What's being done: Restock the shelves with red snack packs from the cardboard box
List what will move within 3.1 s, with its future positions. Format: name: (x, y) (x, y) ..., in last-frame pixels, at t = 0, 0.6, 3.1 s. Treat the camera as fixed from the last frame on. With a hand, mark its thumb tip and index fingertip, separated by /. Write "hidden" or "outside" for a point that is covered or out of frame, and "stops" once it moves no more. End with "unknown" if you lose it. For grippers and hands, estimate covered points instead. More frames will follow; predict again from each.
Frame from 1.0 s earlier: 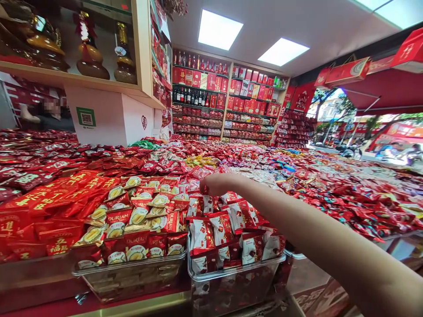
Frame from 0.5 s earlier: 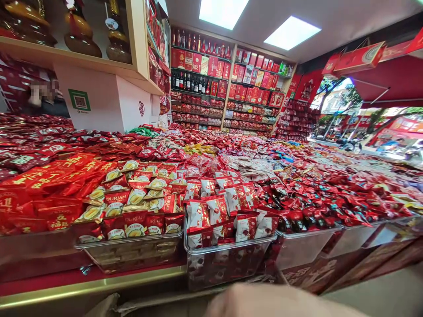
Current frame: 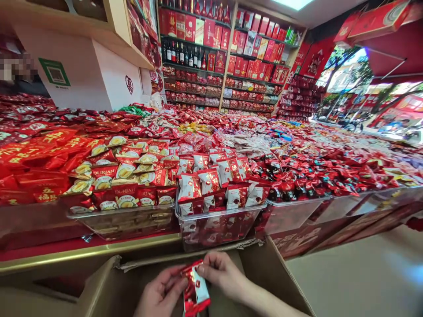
right hand: (196, 269)/(206, 275) (197, 285)/(199, 274) (253, 222)/(254, 226)

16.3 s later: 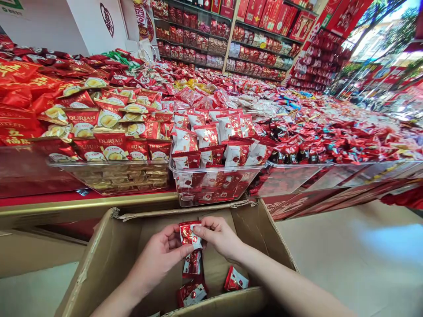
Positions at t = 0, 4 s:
right hand: (194, 230)/(199, 238) (185, 229)/(195, 226)

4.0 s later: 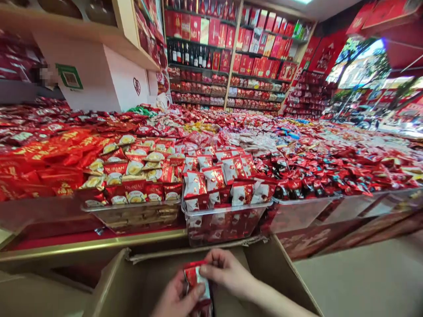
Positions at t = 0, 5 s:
right hand: (200, 276)/(209, 272) (194, 137)/(194, 137)

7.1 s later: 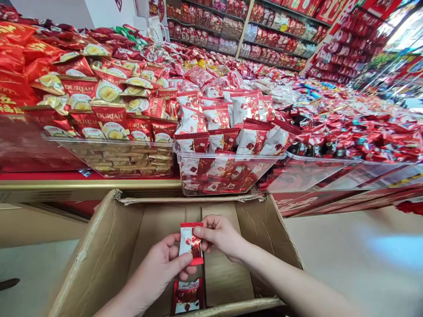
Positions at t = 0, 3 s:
left hand: (197, 253)/(194, 239) (197, 233)/(193, 236)
right hand: (192, 230)/(201, 234) (197, 252)/(195, 233)

